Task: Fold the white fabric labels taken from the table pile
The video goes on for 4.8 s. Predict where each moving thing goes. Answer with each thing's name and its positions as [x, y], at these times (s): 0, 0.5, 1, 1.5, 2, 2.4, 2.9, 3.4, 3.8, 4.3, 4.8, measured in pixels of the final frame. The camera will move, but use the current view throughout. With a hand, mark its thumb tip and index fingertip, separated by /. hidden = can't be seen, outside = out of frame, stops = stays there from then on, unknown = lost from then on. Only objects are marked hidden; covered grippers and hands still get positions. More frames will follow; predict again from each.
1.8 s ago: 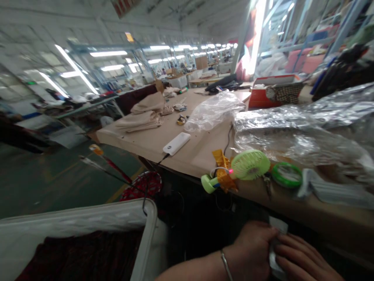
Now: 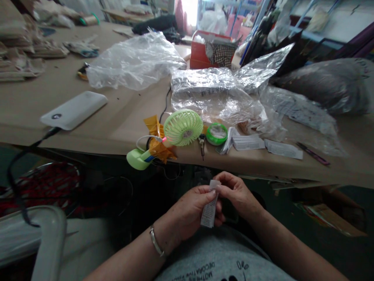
white fabric labels: [210, 205] [215, 213] [208, 204] [206, 201] [204, 178] [203, 174] [202, 172] [202, 171] [202, 176] hidden hidden
left hand: [220, 192]/[221, 200] [227, 200]/[228, 209] [217, 192]/[220, 199] [215, 187]/[218, 192] [212, 179]/[214, 184] [203, 167]/[206, 172] [201, 164]/[206, 168] [201, 162]/[205, 167] [201, 166]/[206, 172] [203, 175]/[205, 172] [215, 177]/[218, 180]
right hand: [216, 188]/[214, 185] [222, 207]/[214, 200] [216, 192]/[209, 179] [215, 182]/[213, 179] [208, 175]/[211, 179] [207, 168]/[208, 171] [207, 163]/[207, 167] [206, 162]/[206, 165] [206, 166]/[206, 169] [231, 160]/[230, 151] [232, 163]/[228, 163]

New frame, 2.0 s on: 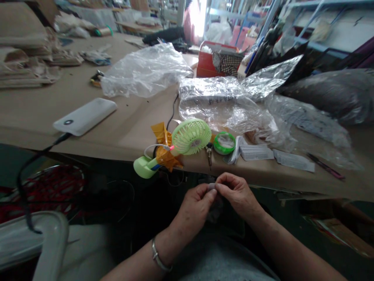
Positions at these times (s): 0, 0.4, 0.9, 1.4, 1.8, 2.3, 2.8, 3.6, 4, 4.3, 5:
white fabric labels: [212, 190] [210, 185] [210, 182] [210, 181] [210, 187] hidden hidden hidden hidden hidden hidden
white fabric labels: hidden hidden hidden hidden hidden hidden [238, 161] [223, 196] [227, 197] [225, 199] [222, 204]
left hand: [220, 191]/[222, 196] [210, 178]/[214, 182] [209, 174]/[213, 179] [208, 172]/[213, 177] [209, 176]/[214, 183] [209, 185]/[212, 182] [223, 188]/[226, 191] [229, 186]/[231, 187] [235, 188]/[236, 190] [235, 190]/[234, 192] [228, 190]/[229, 194]
right hand: [216, 186]/[218, 190] [215, 178]/[216, 182] [215, 174]/[214, 177] [214, 172]/[214, 175] [214, 177]/[213, 179] [239, 170]/[239, 161] [241, 174]/[237, 173] [252, 171]/[249, 163] [240, 199]/[235, 199] [227, 211]/[222, 215] [284, 177]/[282, 168]

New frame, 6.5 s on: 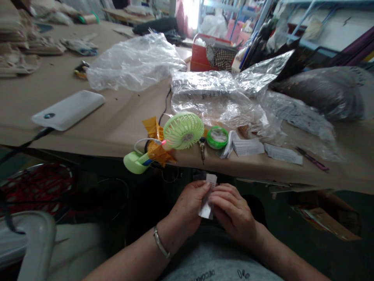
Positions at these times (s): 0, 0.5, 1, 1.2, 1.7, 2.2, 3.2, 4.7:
white fabric labels: [208, 197] [211, 204] [213, 210] [213, 210] [209, 205] [206, 203] [202, 179] [202, 181]
left hand: [216, 184]/[216, 188] [220, 190]/[225, 197] [223, 197]/[226, 206] [225, 197]/[225, 209] [220, 193]/[222, 201] [216, 189]/[218, 198] [203, 171]/[207, 174] [202, 171]/[206, 178]
right hand: [217, 207]/[211, 203] [214, 184]/[216, 189] [226, 204]/[211, 194] [222, 200]/[213, 194] [217, 194]/[211, 181] [216, 186]/[212, 176] [206, 169]/[207, 174] [208, 172]/[207, 173]

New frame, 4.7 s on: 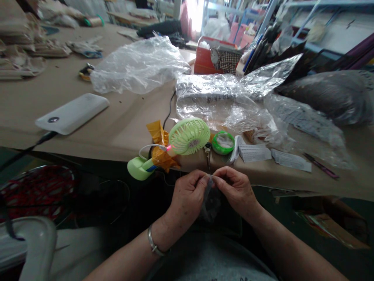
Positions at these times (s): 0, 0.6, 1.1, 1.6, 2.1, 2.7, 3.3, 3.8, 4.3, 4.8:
white fabric labels: hidden hidden hidden [234, 182] [221, 199] [221, 202] [217, 205] [218, 207] [220, 205] [216, 202]
left hand: [208, 178]/[213, 186] [208, 189]/[211, 186] [214, 193]/[218, 193] [233, 178]/[237, 183] [227, 186]/[230, 188] [228, 190]/[228, 192] [223, 190]/[227, 193] [222, 193]/[226, 195] [227, 191]/[229, 194] [223, 191]/[223, 194]
right hand: [214, 179]/[213, 180] [226, 151]/[225, 142] [234, 171]/[232, 160] [240, 196]/[234, 197] [250, 170]/[248, 159] [228, 213]/[223, 218] [267, 179]/[278, 162] [289, 177]/[282, 171] [230, 215]/[224, 217] [222, 219]/[216, 223]

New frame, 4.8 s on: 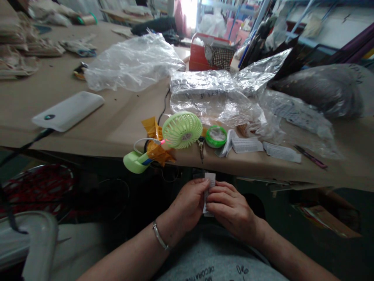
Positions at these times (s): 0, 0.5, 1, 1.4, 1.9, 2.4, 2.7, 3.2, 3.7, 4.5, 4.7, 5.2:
white fabric labels: [208, 193] [208, 197] [212, 206] [206, 202] [203, 202] [199, 197] [201, 180] [201, 177] [201, 175] [202, 181] hidden hidden
left hand: [214, 182]/[215, 185] [217, 185]/[218, 187] [225, 191]/[224, 196] [216, 188]/[218, 196] [214, 189]/[216, 195] [208, 183]/[211, 193] [205, 179]/[209, 182] [200, 170]/[205, 173] [199, 168]/[204, 171] [202, 172]/[206, 177] [202, 175]/[206, 174] [208, 183]/[212, 184]
right hand: [214, 207]/[207, 211] [222, 192]/[220, 184] [224, 196]/[210, 189] [213, 189]/[205, 172] [208, 189]/[201, 175] [205, 178]/[207, 182] [205, 173]/[207, 177] [205, 168]/[205, 172] [205, 166]/[205, 170] [209, 171]/[208, 172] [226, 168]/[225, 169] [228, 161]/[225, 159]

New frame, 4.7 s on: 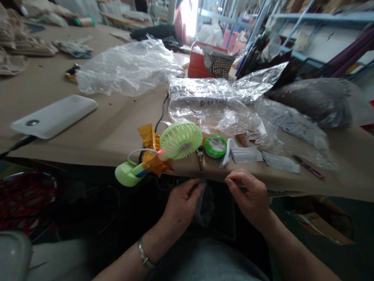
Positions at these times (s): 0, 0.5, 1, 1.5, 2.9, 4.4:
white fabric labels: hidden [229, 161] [216, 194] [218, 194] [217, 209] [214, 219]
left hand: [202, 187]/[206, 185] [208, 195]/[212, 197] [227, 182]/[227, 187] [227, 186]/[229, 188] [227, 199]/[227, 202] [220, 205]/[223, 209]
right hand: [228, 180]/[227, 181] [229, 172]/[226, 169] [225, 210]/[220, 212] [225, 212]/[220, 215] [224, 224]/[216, 224] [274, 190]/[271, 188]

